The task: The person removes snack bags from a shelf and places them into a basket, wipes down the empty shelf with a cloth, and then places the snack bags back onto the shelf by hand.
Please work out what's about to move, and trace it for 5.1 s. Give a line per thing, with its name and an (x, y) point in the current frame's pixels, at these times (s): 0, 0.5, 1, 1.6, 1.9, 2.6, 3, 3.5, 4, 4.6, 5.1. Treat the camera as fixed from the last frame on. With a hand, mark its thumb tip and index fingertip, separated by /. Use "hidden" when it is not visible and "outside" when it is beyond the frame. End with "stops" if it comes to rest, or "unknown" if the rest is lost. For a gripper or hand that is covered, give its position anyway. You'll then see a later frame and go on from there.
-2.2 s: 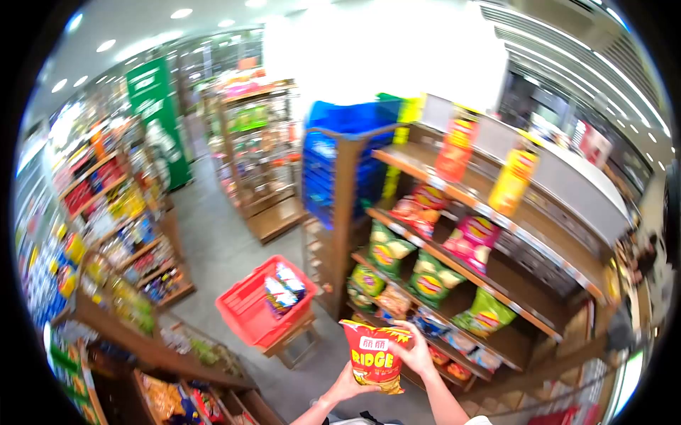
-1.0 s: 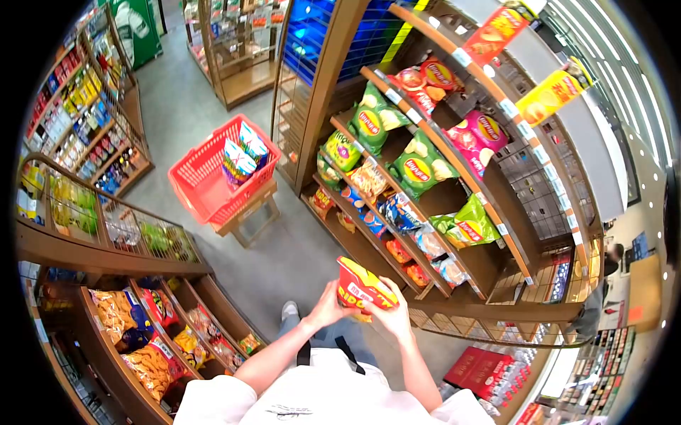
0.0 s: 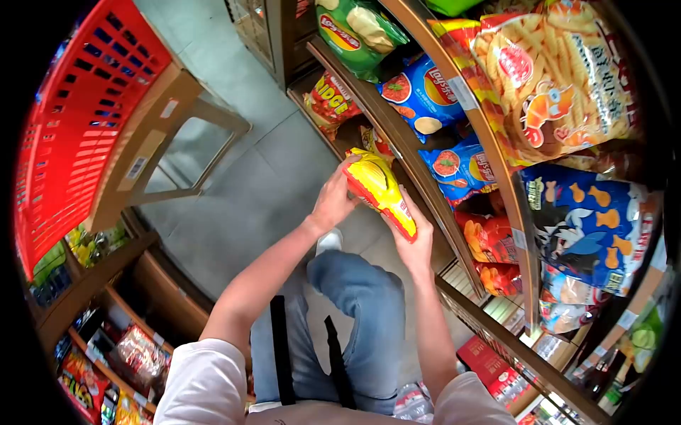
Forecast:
red and yellow Ridge chip bag: (379, 191) (376, 155) (373, 148) (368, 153) stops
left hand: (362, 195)/(360, 158) (358, 169)/(358, 136) (364, 169)/(360, 135) (318, 205)/(316, 198) (282, 293)/(291, 290) unknown
right hand: (387, 215)/(403, 188) (382, 167)/(389, 159) (388, 150)/(399, 144) (359, 212)/(374, 207) (359, 251)/(379, 228) unknown

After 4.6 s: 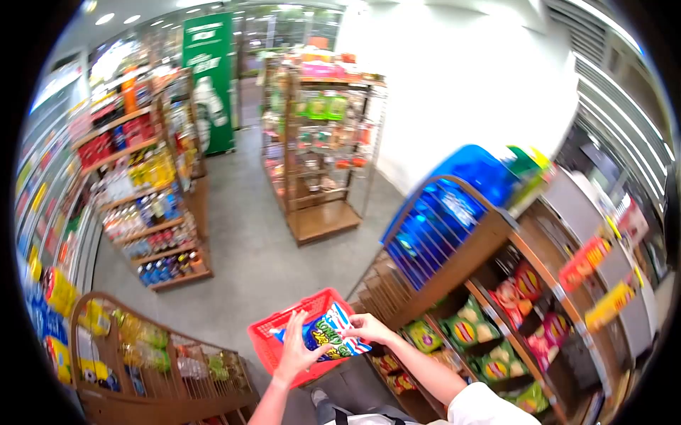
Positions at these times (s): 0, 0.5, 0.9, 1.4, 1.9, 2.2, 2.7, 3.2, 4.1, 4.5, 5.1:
blue Lonely God snack bag with striped top: (322, 336) outside outside outside outside outside (423, 412) (427, 406) hidden hidden hidden
left hand: (329, 346)/(305, 314) outside/(445, 413) outside outside outside outside (415, 416)/(419, 410) (433, 406)/(434, 399) (420, 413)/(421, 408) (411, 413)/(411, 410) outside
right hand: (343, 333)/(341, 328) outside/(460, 424) outside outside outside outside (424, 423)/(436, 418) (431, 409)/(438, 405) (432, 415)/(437, 412) (426, 421)/(424, 423) outside

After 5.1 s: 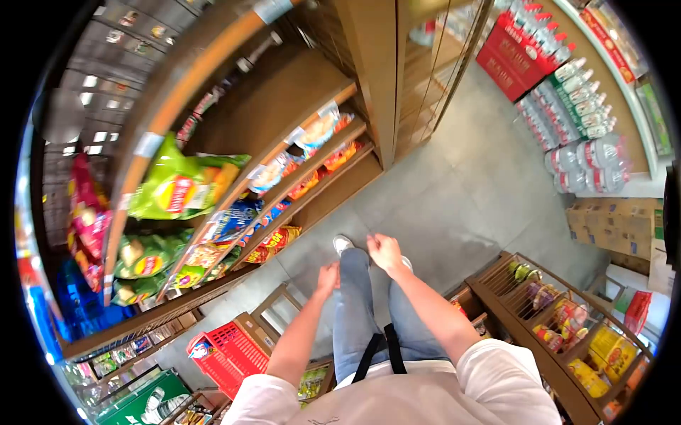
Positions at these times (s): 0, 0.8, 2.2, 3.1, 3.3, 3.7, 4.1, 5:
blue Lonely God snack bag with striped top: (200, 348) (200, 348) (202, 355) (214, 385) (243, 381) (332, 345) (359, 283) (316, 201)
left hand: (336, 261)/(338, 271) (273, 355)/(281, 362) (232, 384)/(235, 381) (224, 397)/(212, 371) (248, 391)/(242, 367) (325, 367)/(315, 343) (362, 301)/(354, 282) (318, 210)/(314, 206)
right hand: (369, 237)/(376, 246) (308, 318)/(321, 322) (209, 356)/(196, 348) (214, 392)/(203, 376) (249, 391)/(238, 363) (355, 360)/(360, 319) (385, 290)/(385, 264) (333, 197)/(326, 185)

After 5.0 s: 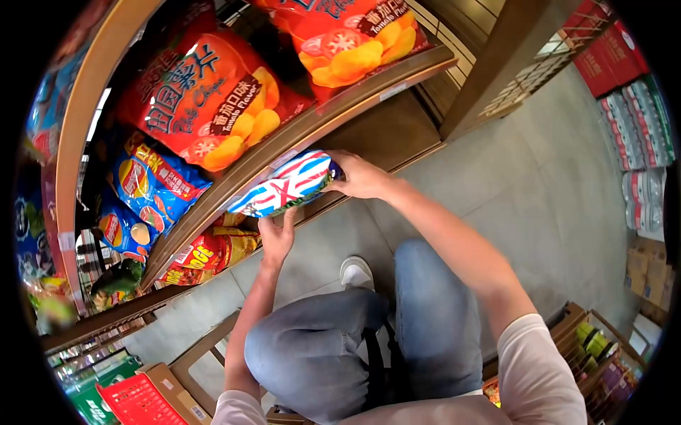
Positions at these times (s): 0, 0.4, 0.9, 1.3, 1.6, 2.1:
left hand: (291, 207)/(284, 196) (294, 208)/(282, 199) (297, 236)/(264, 217) (325, 265)/(328, 269) (362, 261)/(362, 269) outside
right hand: (329, 182)/(315, 150) (321, 195)/(315, 167) (346, 210)/(344, 152) (387, 209)/(391, 211) (421, 222)/(427, 234) (593, 348)/(580, 357)

